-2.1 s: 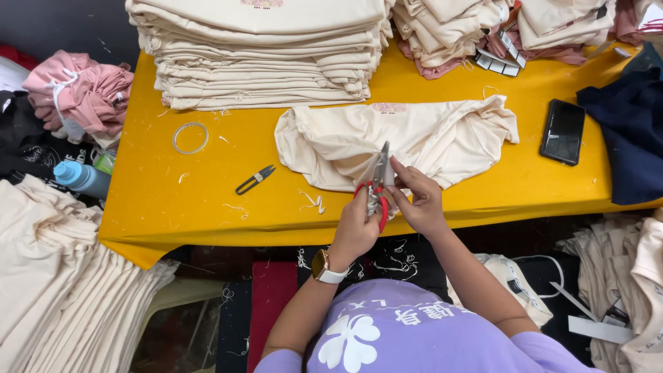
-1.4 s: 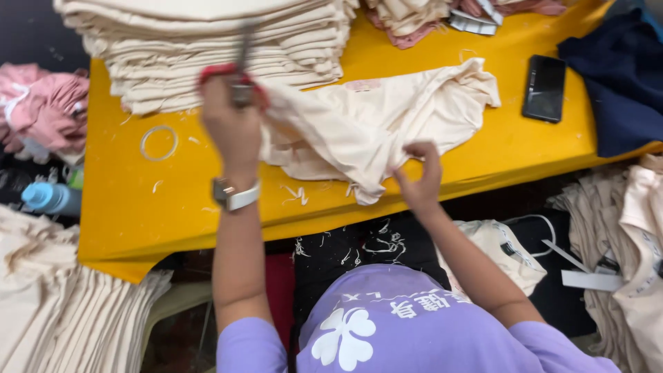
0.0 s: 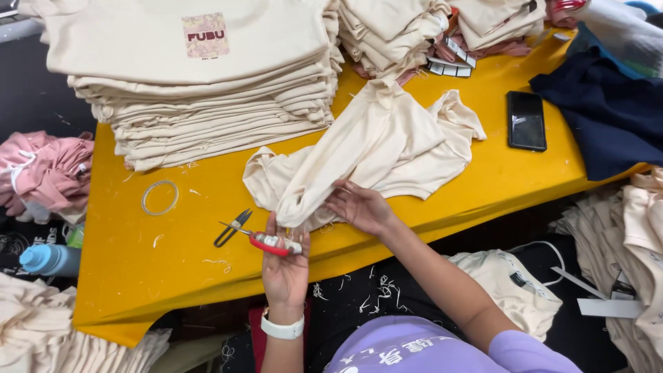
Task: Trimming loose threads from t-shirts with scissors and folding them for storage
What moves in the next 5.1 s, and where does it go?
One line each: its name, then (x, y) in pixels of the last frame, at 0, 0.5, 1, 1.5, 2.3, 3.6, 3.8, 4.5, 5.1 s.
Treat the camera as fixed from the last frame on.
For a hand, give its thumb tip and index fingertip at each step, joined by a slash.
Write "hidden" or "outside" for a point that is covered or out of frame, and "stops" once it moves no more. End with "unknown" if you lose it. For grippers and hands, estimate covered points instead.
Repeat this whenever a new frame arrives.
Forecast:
red-handled scissors: (264, 240) (358, 254) (368, 223) (354, 217) (360, 240) (376, 239) (377, 239) (381, 234) (386, 231)
left hand: (274, 245)/(272, 216) (375, 268)/(381, 250) (386, 250)/(372, 229) (384, 224)/(369, 222) (378, 256)/(372, 244) (374, 264)/(370, 255) (373, 266)/(370, 256) (378, 259)/(375, 250) (384, 261)/(380, 250)
right hand: (348, 188)/(337, 184) (398, 152)/(389, 131) (394, 238)/(393, 214) (411, 187)/(413, 149) (384, 216)/(392, 182) (394, 220)/(403, 186) (396, 218)/(403, 188) (397, 216)/(405, 182) (400, 214)/(407, 184)

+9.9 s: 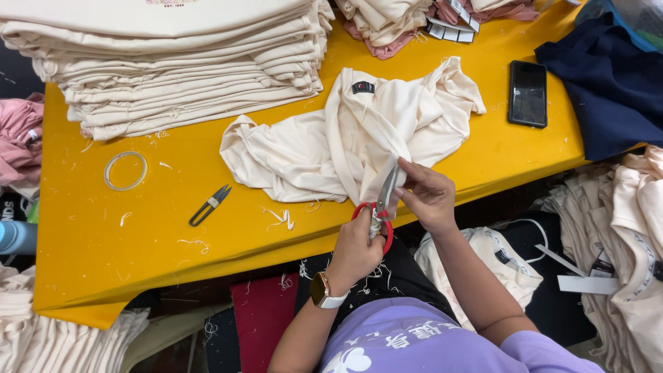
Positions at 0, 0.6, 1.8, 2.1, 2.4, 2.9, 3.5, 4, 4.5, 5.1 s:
red-handled scissors: (380, 209) (385, 210) (386, 209) (383, 212) (384, 208) (383, 211) (382, 208) (363, 203) (333, 220) (286, 213)
left hand: (379, 237)/(377, 227) (383, 238)/(378, 226) (385, 236)/(381, 224) (386, 236)/(384, 226) (383, 236)/(380, 227) (383, 238)/(379, 228) (383, 236)/(380, 225) (381, 220)/(375, 206) (362, 240)/(349, 227) (301, 228)/(280, 213)
right hand: (396, 190)/(403, 160) (400, 188)/(404, 160) (399, 193)/(407, 158) (403, 186)/(406, 164) (396, 191)/(403, 157) (398, 190)/(408, 156) (393, 197)/(405, 158) (393, 199)/(403, 160) (402, 177)/(394, 136) (417, 173)/(415, 128)

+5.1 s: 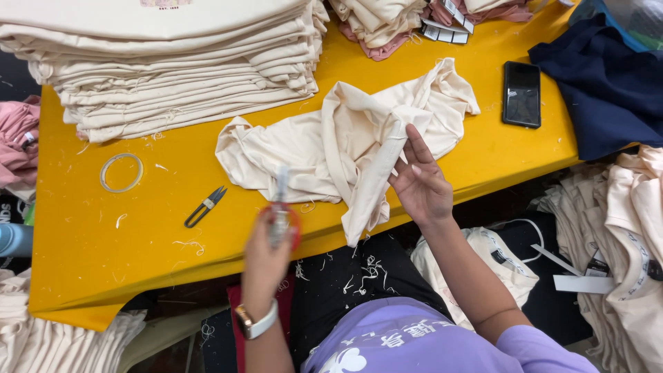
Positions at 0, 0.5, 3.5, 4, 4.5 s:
cream t-shirt: (357, 143) (351, 148) (366, 35) (388, 112) (373, 211)
red-handled scissors: (280, 212) (186, 229) (206, 194) stops
left hand: (297, 228)/(276, 213) (191, 241)/(180, 237) unknown
right hand: (412, 173)/(409, 128) (400, 179)/(413, 141) outside outside (624, 66)/(609, 89)

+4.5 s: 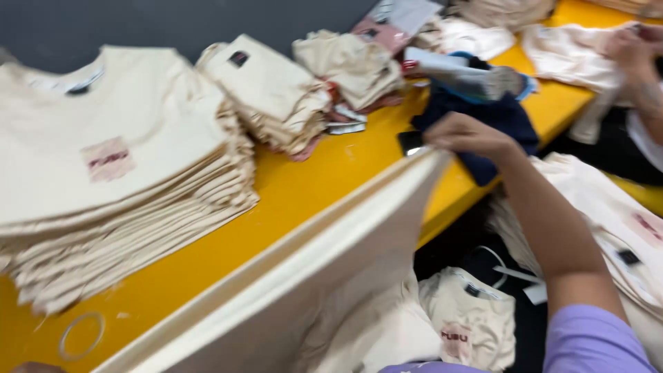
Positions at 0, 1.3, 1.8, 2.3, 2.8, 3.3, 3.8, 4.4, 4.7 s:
cream t-shirt: (331, 295) (322, 278) (293, 214) (279, 214) (275, 221) (275, 221) (275, 221) (275, 223) (266, 235)
red-handled scissors: (162, 337) (162, 337) (162, 337) (162, 337) (162, 337) (146, 365) stops
right hand: (439, 139)/(445, 151) (361, 172)/(360, 159) unknown

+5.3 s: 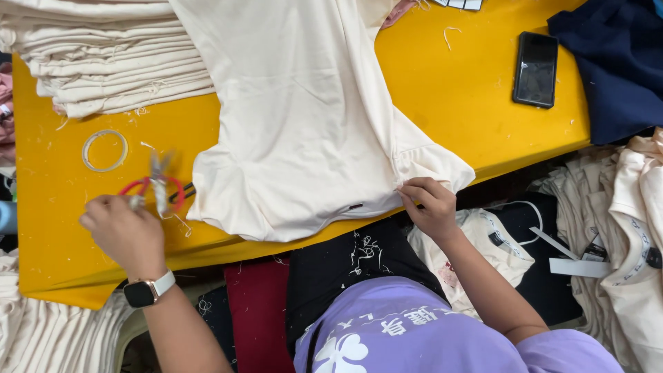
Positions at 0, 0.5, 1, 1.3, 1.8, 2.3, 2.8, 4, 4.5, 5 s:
cream t-shirt: (311, 112) (310, 116) (307, 117) (307, 118) (307, 119) (308, 120) (307, 119) (327, 110) (328, 103) (321, 92)
red-handled scissors: (156, 183) (251, 161) (328, 156) (359, 183) (368, 182) (222, 145) (154, 187) (145, 185) (145, 185) hidden
left hand: (131, 210)/(123, 207) (242, 177)/(242, 159) (326, 188)/(322, 154) (336, 187)/(352, 172) (351, 185)/(363, 174) (228, 168)/(209, 157) (154, 201)/(144, 203) (152, 213)/(153, 207) (123, 233)/(118, 227) outside
right hand: (402, 189)/(402, 190) (402, 189)/(400, 191) (413, 184)/(410, 185) (414, 183)/(412, 185) (414, 190)/(411, 195) (406, 153)/(404, 153) (405, 148)/(404, 154) (498, 135)/(512, 128) (564, 136)/(555, 118) outside

